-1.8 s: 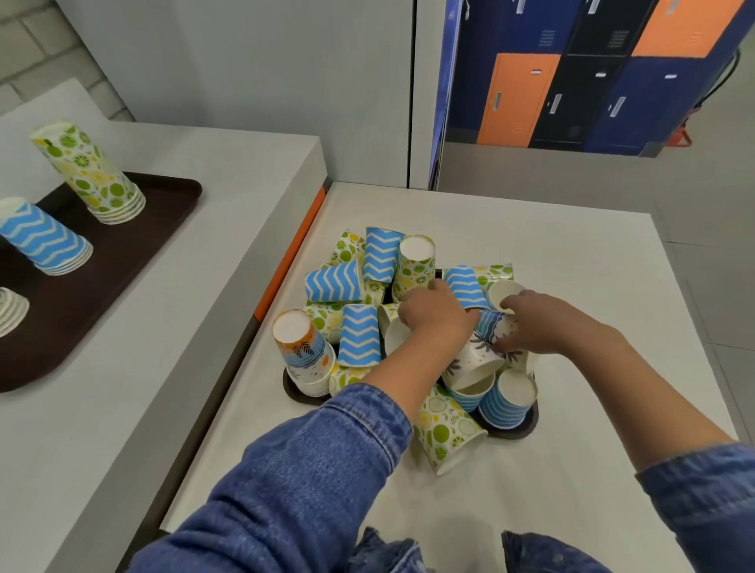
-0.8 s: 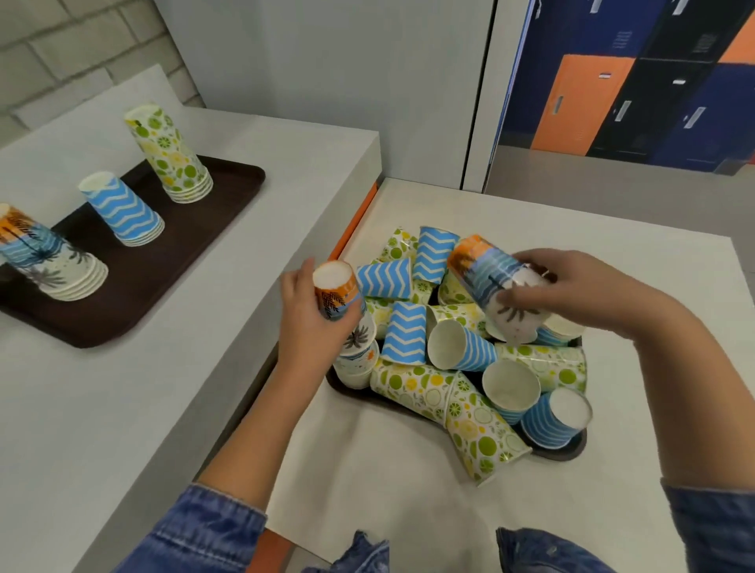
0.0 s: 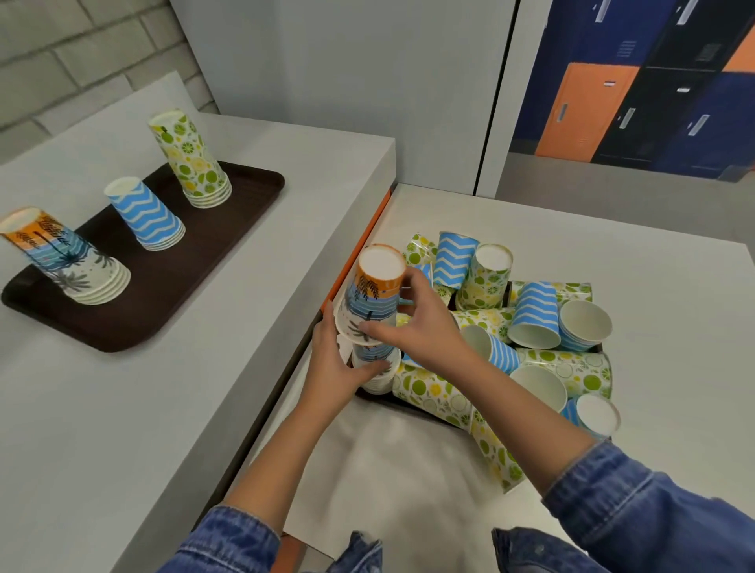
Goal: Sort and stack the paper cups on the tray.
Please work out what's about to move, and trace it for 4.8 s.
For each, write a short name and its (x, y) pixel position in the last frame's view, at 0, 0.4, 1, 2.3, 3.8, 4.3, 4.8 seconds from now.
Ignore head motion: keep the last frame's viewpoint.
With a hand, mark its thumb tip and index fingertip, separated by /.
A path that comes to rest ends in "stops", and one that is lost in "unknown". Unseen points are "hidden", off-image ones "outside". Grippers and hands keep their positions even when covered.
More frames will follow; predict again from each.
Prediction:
palm tree paper cup: (374, 293) (370, 335) hidden hidden hidden hidden hidden
blue wavy paper cup: (421, 275) (421, 275) (405, 281) (515, 247) (594, 426) hidden hidden
blue wavy paper cup: (536, 314) (536, 314) (536, 314) (627, 380) hidden hidden hidden
left hand: (391, 364)/(340, 299) (305, 315)/(288, 266) (395, 272)/(389, 249) (505, 269)/(495, 210) (594, 438)/(609, 390) (565, 400)/(555, 331) (518, 368)/(510, 315)
right hand: (360, 325)/(385, 274) (360, 362)/(376, 312) (467, 299)/(474, 263) (614, 374)/(664, 331) (613, 354)/(611, 323) (615, 349)/(588, 322) (584, 355)/(577, 324)

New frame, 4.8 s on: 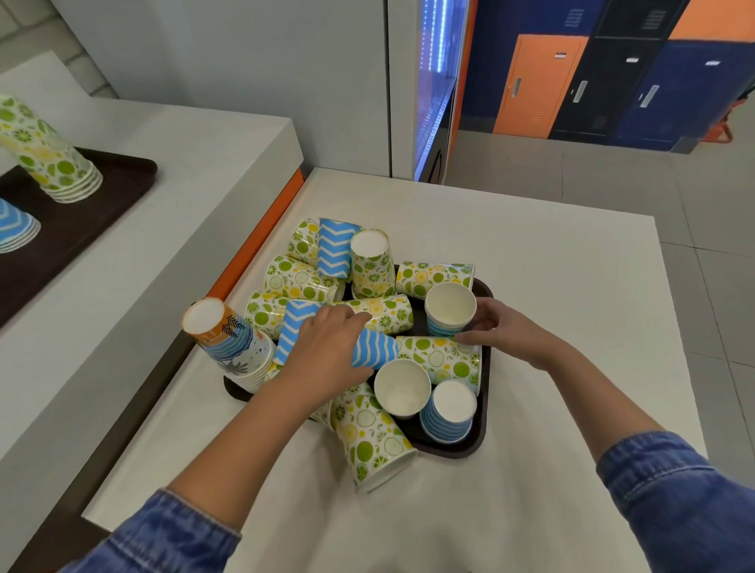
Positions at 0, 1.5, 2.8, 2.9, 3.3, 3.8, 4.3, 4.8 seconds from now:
blue wavy paper cup: (366, 348) (374, 332) hidden hidden hidden hidden hidden hidden
blue wavy paper cup: (449, 308) (436, 300) (480, 391) (466, 394) (447, 413) hidden hidden hidden
blue wavy paper cup: (402, 388) (402, 388) (397, 383) (398, 382) (406, 382) (392, 310) (491, 347) (452, 400)
blue wavy paper cup: (295, 327) (295, 327) (295, 327) (295, 327) (295, 327) (295, 327) (320, 336) (314, 303)
left hand: (374, 361)/(372, 305) (358, 343)/(372, 296) (409, 408)/(376, 315) (413, 414)/(378, 319) (415, 415)/(396, 322) (407, 339)/(340, 243) (343, 299)/(294, 269) (332, 295)/(277, 249)
right hand: (457, 342)/(460, 309) (413, 316)/(447, 300) (477, 422)/(476, 350) (467, 420)/(455, 353) (457, 445)/(432, 369) (465, 318)/(451, 311) (490, 353)/(515, 303) (433, 420)/(455, 351)

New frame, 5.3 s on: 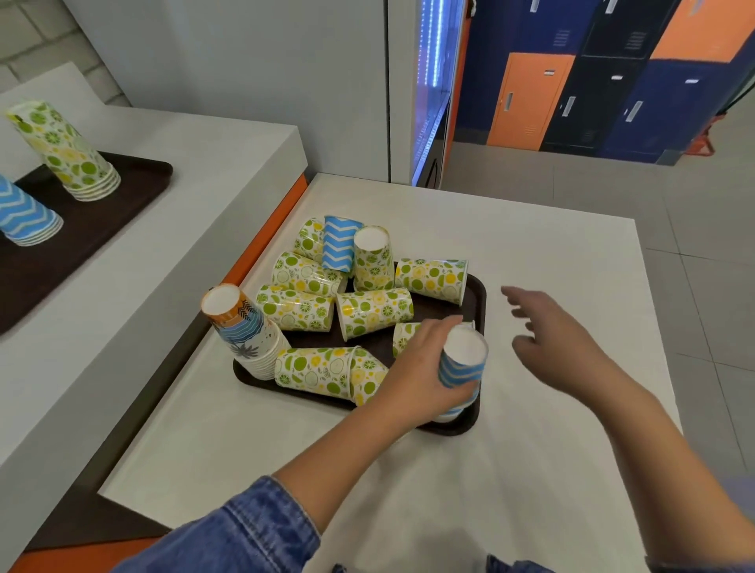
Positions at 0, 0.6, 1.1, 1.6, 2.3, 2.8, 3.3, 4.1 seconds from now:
blue wavy paper cup: (341, 243) (335, 235) (343, 242) (409, 281) (460, 383) hidden hidden hidden
green citrus paper cup: (432, 280) (432, 280) (432, 280) (432, 280) (431, 276) (423, 279) (395, 173) (385, 273)
green citrus paper cup: (375, 312) (375, 312) (375, 312) (375, 312) (375, 312) (383, 304) (375, 296) (373, 192)
left hand: (477, 380)/(463, 316) (342, 229)/(320, 212) (353, 231)/(328, 233) (422, 308)/(415, 240) (463, 414)/(489, 355) (385, 312)/(374, 279) (366, 314)/(366, 276) (394, 214)/(355, 172)
right hand: (521, 337)/(500, 286) (410, 237)/(420, 203) (433, 278)/(437, 242) (474, 301)/(482, 270) (457, 279)/(455, 253) (428, 299)/(433, 255) (381, 200)/(404, 155) (410, 297)/(423, 266)

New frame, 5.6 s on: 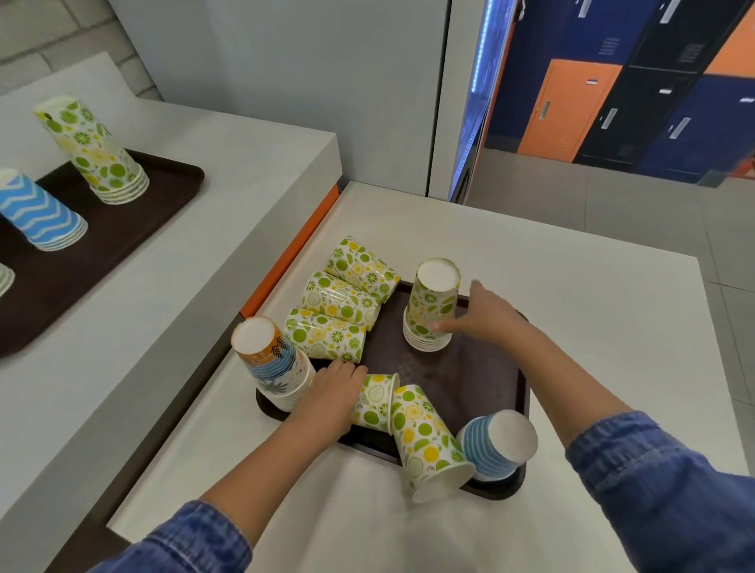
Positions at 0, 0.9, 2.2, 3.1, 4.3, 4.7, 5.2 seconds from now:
green citrus paper cup: (366, 401) (415, 238) hidden hidden hidden hidden hidden
green citrus paper cup: (429, 442) (412, 425) (439, 293) hidden hidden hidden hidden
green citrus paper cup: (362, 268) (362, 268) (362, 268) (356, 259) (452, 227) (448, 301) hidden
green citrus paper cup: (342, 300) (342, 300) (342, 300) (342, 295) (344, 164) (401, 142) (460, 279)
left hand: (345, 418)/(365, 365) (384, 255)/(414, 186) (343, 301)/(351, 275) (339, 311)/(363, 287) (367, 199)/(347, 143) (423, 177)/(389, 123) (464, 306)/(454, 253)
right hand: (424, 329)/(453, 305) (381, 419)/(417, 347) (429, 320)/(453, 264) (368, 256)/(393, 243) (451, 228)/(475, 179) (427, 318)/(458, 249) (465, 329)/(534, 261)

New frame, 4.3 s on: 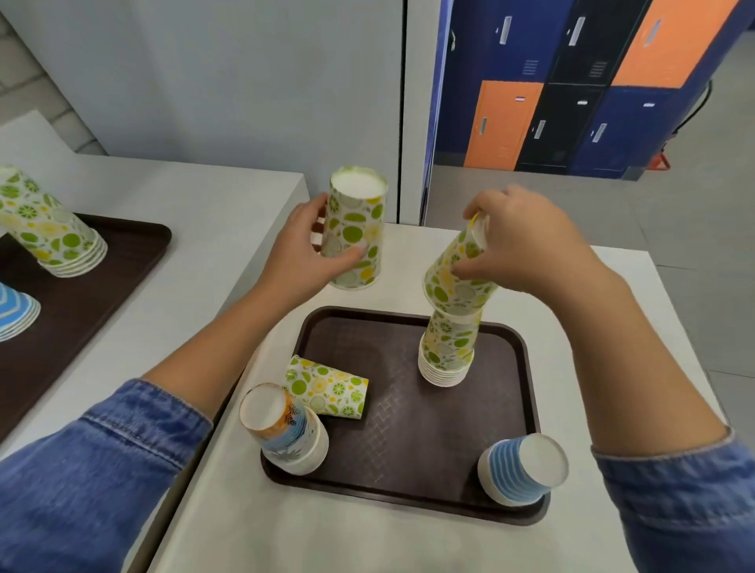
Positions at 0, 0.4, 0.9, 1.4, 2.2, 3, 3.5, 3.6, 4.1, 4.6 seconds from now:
green citrus paper cup: (461, 269) (452, 334) hidden hidden hidden hidden hidden hidden hidden hidden
green citrus paper cup: (355, 227) (409, 205) (461, 318) hidden hidden hidden hidden hidden hidden hidden
green citrus paper cup: (327, 388) (327, 388) (327, 388) (315, 385) (488, 285) (443, 364) hidden hidden hidden hidden
stack of green citrus cups: (448, 346) (448, 346) (448, 346) (448, 346) (448, 346) (447, 386) (439, 378) stops
left hand: (363, 246)/(333, 193) (422, 223)/(378, 172) (471, 337)/(450, 285) (350, 413)/(359, 363) (521, 288)/(476, 233) (472, 383)/(429, 327) (390, 386)/(349, 333) (368, 389)/(336, 343) (274, 428)/(210, 405) (307, 439)/(267, 393)
right hand: (454, 267)/(468, 217) (435, 353)/(451, 279) (474, 359)/(523, 282) (476, 374)/(510, 306) (523, 404)/(526, 364) (541, 374)/(523, 363) (492, 399)/(506, 333) (503, 406)/(509, 340) (538, 497)/(528, 411) (515, 501)/(507, 425)

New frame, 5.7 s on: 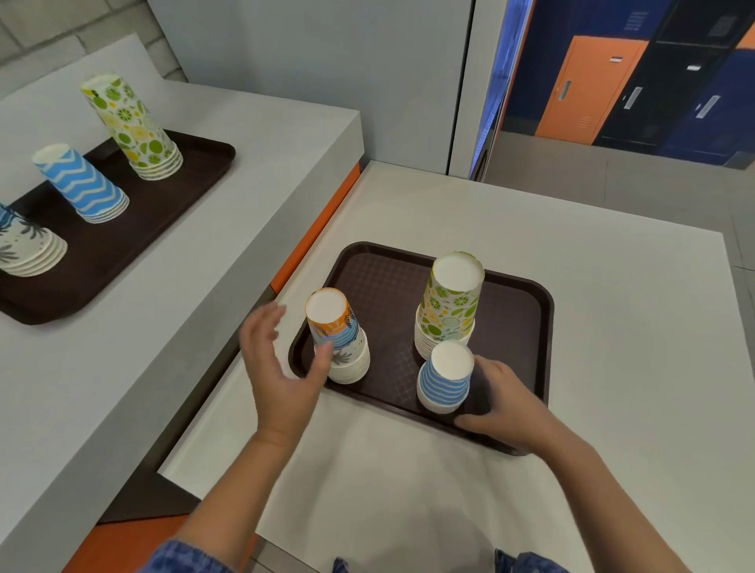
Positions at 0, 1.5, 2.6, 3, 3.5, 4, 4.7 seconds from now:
stack of palm tree cups: (339, 336) (375, 279) (377, 285) (375, 289) stops
stack of blue wavy cups: (445, 377) (368, 351) (337, 328) (331, 320) (333, 329) (334, 334) (324, 334)
left hand: (331, 340)/(288, 303) (392, 353)/(367, 307) (342, 347)/(338, 310) (339, 335)/(332, 302) (344, 347)/(325, 307) (343, 350)/(328, 306) (335, 351)/(317, 312)
right hand: (451, 421)/(467, 353) (360, 274)/(374, 233) (357, 314)/(374, 278) (360, 319)/(370, 282) (356, 326)/(365, 279) (355, 321)/(361, 286) (358, 321)/(365, 287)

